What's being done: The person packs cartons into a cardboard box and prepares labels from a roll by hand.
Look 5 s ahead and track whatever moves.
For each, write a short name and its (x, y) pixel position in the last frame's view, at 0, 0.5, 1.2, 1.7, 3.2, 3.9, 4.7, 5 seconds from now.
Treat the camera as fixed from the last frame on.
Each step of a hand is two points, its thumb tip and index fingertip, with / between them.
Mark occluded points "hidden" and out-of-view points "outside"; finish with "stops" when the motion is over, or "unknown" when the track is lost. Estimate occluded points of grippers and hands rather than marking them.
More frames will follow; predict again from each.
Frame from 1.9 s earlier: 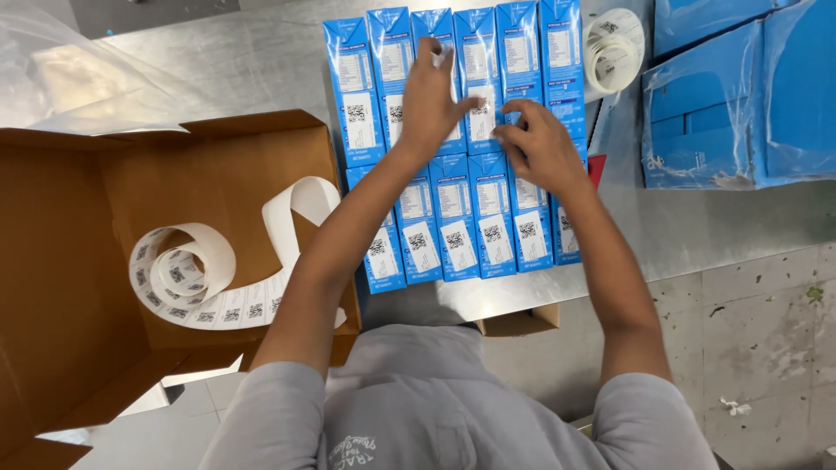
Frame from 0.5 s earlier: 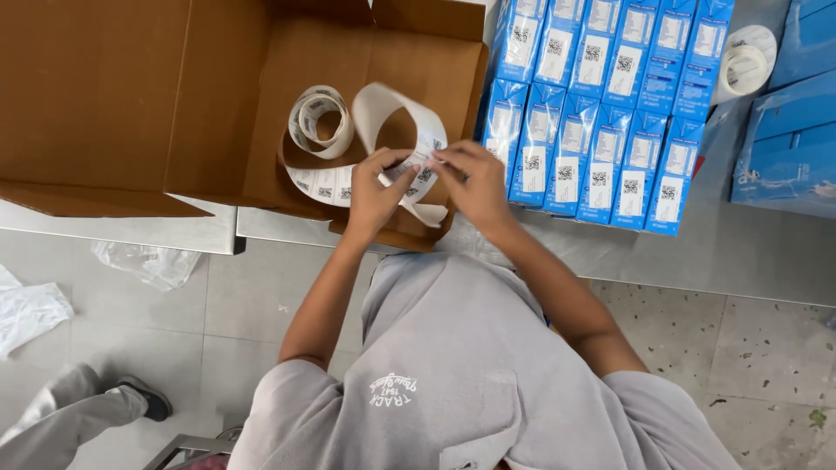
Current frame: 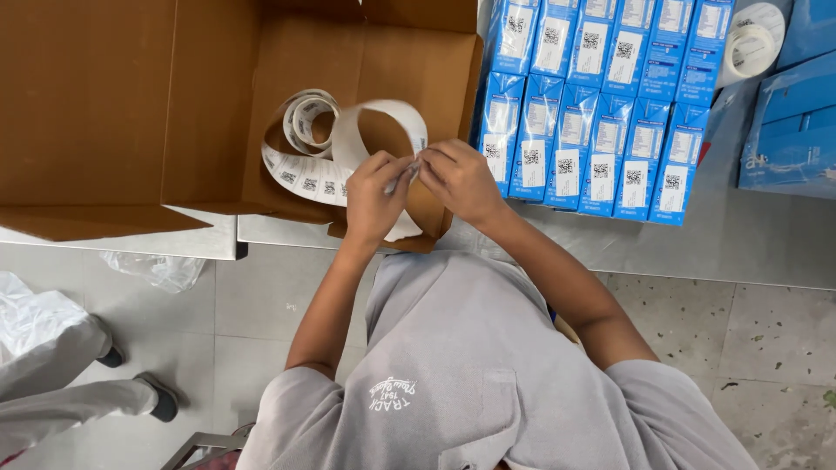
roll of QR code labels: (311, 124) (301, 106) (301, 106) (301, 106) (319, 123) (298, 92) stops
white QR code label: (408, 170) (557, 111) (659, 54) (656, 63) stops
white QR code label: hidden hidden hidden hidden (418, 162) (551, 112) (693, 62) (683, 70)
left hand: (409, 171)/(411, 157) (486, 114)/(487, 121) (669, 43)/(669, 30) (633, 4)/outside (411, 181)/(413, 161) (388, 145)/(381, 119) (710, 47)/(712, 30) (693, 51)/(696, 31)
right hand: (421, 166)/(422, 156) (567, 119)/(563, 118) (665, 84)/(673, 76) (631, 97)/(655, 61) (422, 168)/(423, 156) (575, 123)/(567, 125) (706, 90)/(713, 84) (699, 87)/(705, 79)

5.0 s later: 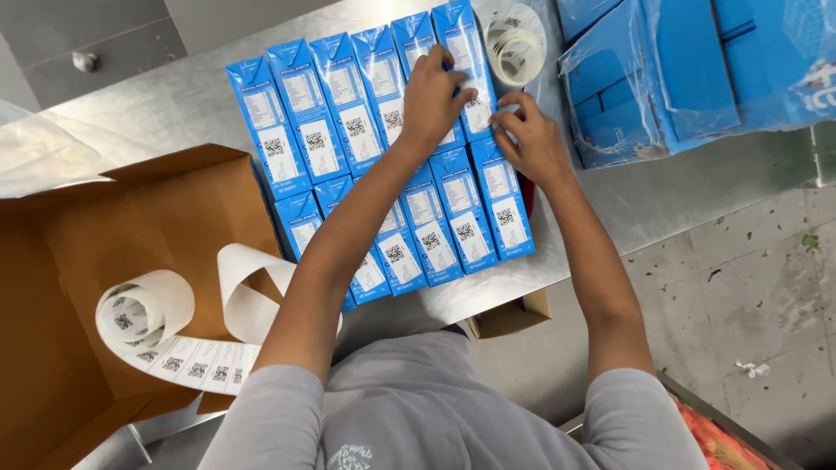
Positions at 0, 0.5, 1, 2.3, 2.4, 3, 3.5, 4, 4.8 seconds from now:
roll of QR code labels: (144, 311) (144, 311) (184, 313) (803, 400) (835, 390) (565, 93) (580, 126) stops
brown cardboard box: (104, 307) (104, 307) (104, 307) (104, 307) (104, 307) (104, 307) (104, 307) (104, 307) (123, 316)
blue milk carton: (303, 232) (303, 232) (303, 232) (303, 232) (303, 232) (303, 232) (303, 232) (303, 232) (343, 243)
left hand: (475, 94)/(466, 77) (423, 227)/(419, 204) (169, 323)/(114, 338) (479, 388)/(500, 335) (474, 376)/(494, 330) (461, 337)/(474, 334) (419, 346)/(424, 333) (349, 312)/(310, 293) (108, 462)/outside
right hand: (496, 128)/(495, 121) (453, 122)/(480, 76) (295, 341)/(294, 300) (833, 440)/(819, 414) outside (573, 113)/(573, 107) (572, 191)/(619, 177) (386, 322)/(390, 297) (328, 243)/(370, 205)

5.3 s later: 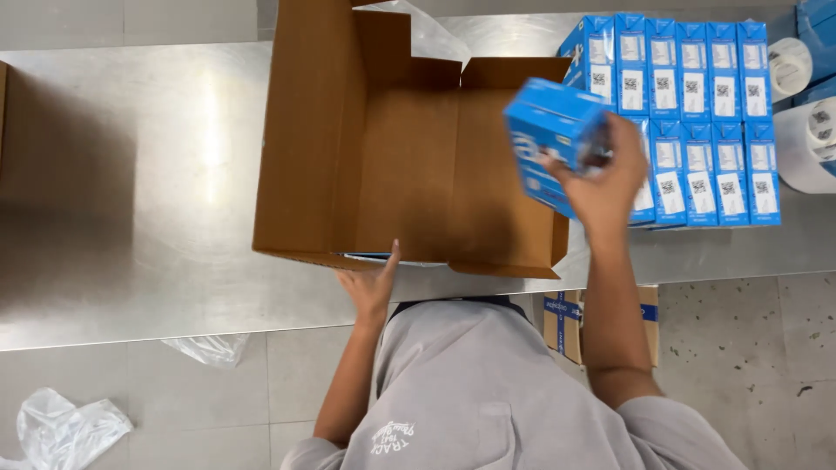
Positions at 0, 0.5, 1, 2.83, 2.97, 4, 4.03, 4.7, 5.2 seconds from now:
brown cardboard box: (392, 157) (415, 175) (366, 178) (340, 172) (358, 166) (396, 185) (392, 185) (351, 176) (386, 190)
blue milk carton: (559, 144) (384, 87) (353, 65) stops
blue milk carton: (592, 59) (592, 59) (610, 52) (349, 107) stops
blue milk carton: (639, 176) (639, 176) (639, 176) (639, 176) (647, 152) (367, 144) (366, 145) (341, 154) (341, 154)
blue milk carton: (669, 174) (669, 174) (669, 174) (669, 174) (669, 174) (669, 174) (669, 174) (642, 157) (412, 209)
left hand: (396, 246)/(349, 240) (375, 280)/(382, 268) (362, 285)/(365, 276) (377, 270)/(365, 270) (386, 264)/(377, 266) (353, 292)/(366, 275) (356, 295)/(374, 277) (386, 278)/(372, 278) (372, 297)/(375, 281)
right hand: (540, 161)/(595, 117) (398, 102)/(410, 62) (548, 32)/(602, 6) (612, 137)/(679, 145) (605, 154)/(672, 150) (382, 174)/(403, 150) (380, 175)/(403, 149) (626, 172)/(672, 152) (424, 216)/(441, 186)

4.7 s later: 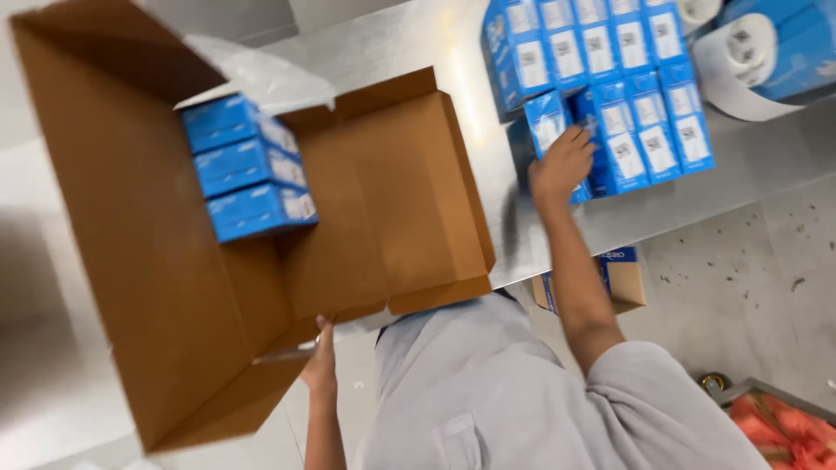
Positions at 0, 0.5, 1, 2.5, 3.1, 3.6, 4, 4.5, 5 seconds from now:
brown cardboard box: (261, 228) (319, 220) (303, 227) (320, 240) (237, 246) (285, 242) (325, 244) (311, 254) (314, 259)
blue milk carton: (554, 141) (313, 263) (236, 261) stops
blue milk carton: (617, 136) (617, 136) (617, 136) (237, 307) stops
blue milk carton: (653, 127) (653, 127) (653, 127) (653, 127) (624, 159) (554, 174) (348, 312) (325, 319) (317, 325)
left hand: (324, 319)/(312, 319) (330, 328)/(328, 312) (295, 344)/(305, 321) (306, 343)/(306, 326) (287, 327)/(268, 329) (272, 343)/(291, 323) (317, 336)/(311, 324) (332, 346)/(304, 324) (304, 349)/(273, 349)
right hand: (549, 155)/(586, 127) (329, 264)/(340, 229) (287, 261)/(298, 206) (291, 305)/(291, 275) (583, 147)/(660, 141) (529, 213)/(574, 184) (350, 315)/(354, 284) (339, 313)/(339, 286) (337, 316)/(335, 291)

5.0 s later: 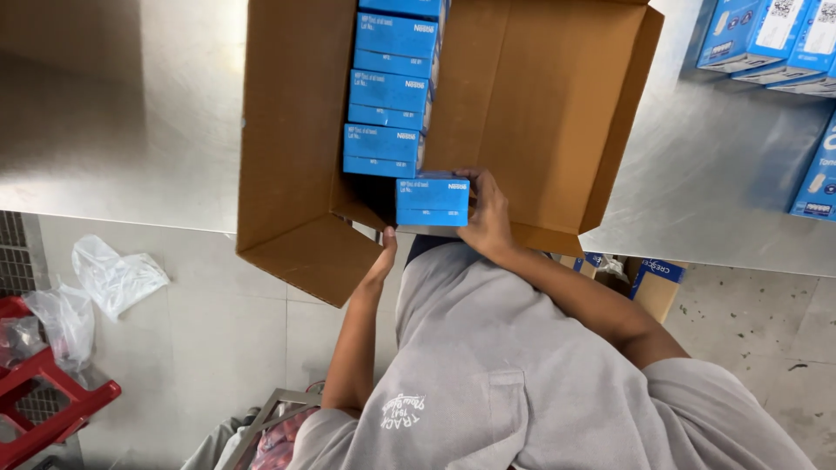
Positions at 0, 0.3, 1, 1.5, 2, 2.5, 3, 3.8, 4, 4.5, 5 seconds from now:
brown cardboard box: (431, 137) (432, 133) (370, 97) (367, 96) (414, 92) (434, 99) (370, 89) (407, 104) (422, 113) (382, 101) (349, 105)
blue milk carton: (432, 202) (419, 203) (375, 198) stops
blue milk carton: (750, 33) (750, 33) (750, 33) outside outside outside outside stops
blue milk carton: (810, 37) (810, 37) (810, 37) (810, 37) (810, 37) (810, 37) outside (596, 74) (511, 41) (455, 5) (455, 5)
left hand: (391, 226)/(359, 215) (399, 227)/(373, 205) (381, 201)/(375, 187) (393, 192)/(346, 192) (391, 189)/(382, 179) (380, 201)/(397, 182) (401, 193)/(370, 181) (379, 204)/(390, 185) (383, 208)/(400, 190) (407, 207)/(398, 192) (382, 203)/(346, 189)
right hand: (450, 202)/(459, 175) (453, 229)/(453, 170) (445, 158)/(439, 142) (706, 5)/outside (659, 28)/outside (494, 8)/outside outside (558, 95)/(600, 60) (491, 83)/(542, 42) (528, 37)/outside (761, 32)/outside

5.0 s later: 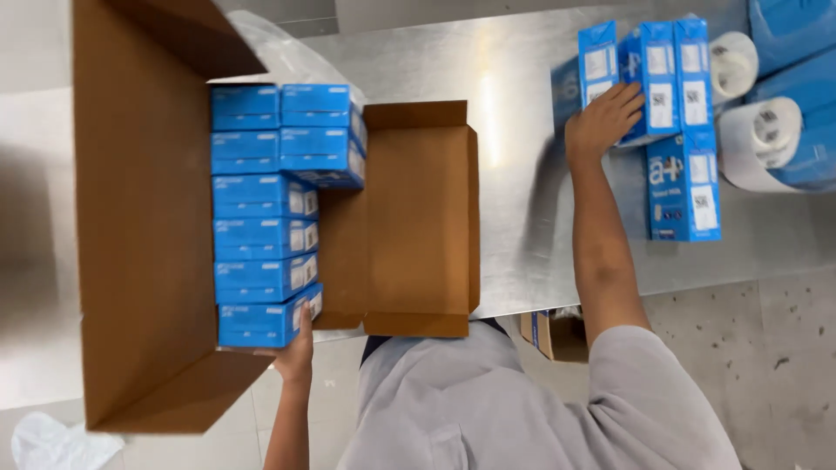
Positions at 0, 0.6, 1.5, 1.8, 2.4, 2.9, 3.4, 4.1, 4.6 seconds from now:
brown cardboard box: (268, 228) (323, 225) (249, 208) (266, 218) (319, 222) (290, 217) (219, 223) (308, 221) (309, 234)
blue milk carton: (590, 81) (379, 220) (316, 184) stops
blue milk carton: (684, 187) (684, 187) (689, 168) (673, 179) (310, 245) (303, 231) stops
blue milk carton: (653, 81) (653, 81) (653, 81) (653, 81) (653, 81) (653, 81) (619, 70) (346, 280) (314, 293)
left hand: (313, 305)/(279, 300) (318, 303)/(321, 289) (311, 299)/(284, 290) (315, 302)/(281, 296) (312, 299)/(307, 288) (281, 315)/(306, 292) (283, 304)/(236, 301) (285, 311)/(299, 291) (305, 324)/(279, 305)
right hand: (581, 105)/(632, 80) (387, 240)/(402, 201) (629, 137)/(707, 124) (646, 175)/(691, 166) (320, 260)/(343, 219) (337, 254)/(372, 189) (598, 89)/(667, 70) (397, 300)/(401, 256) (333, 298)/(348, 266)

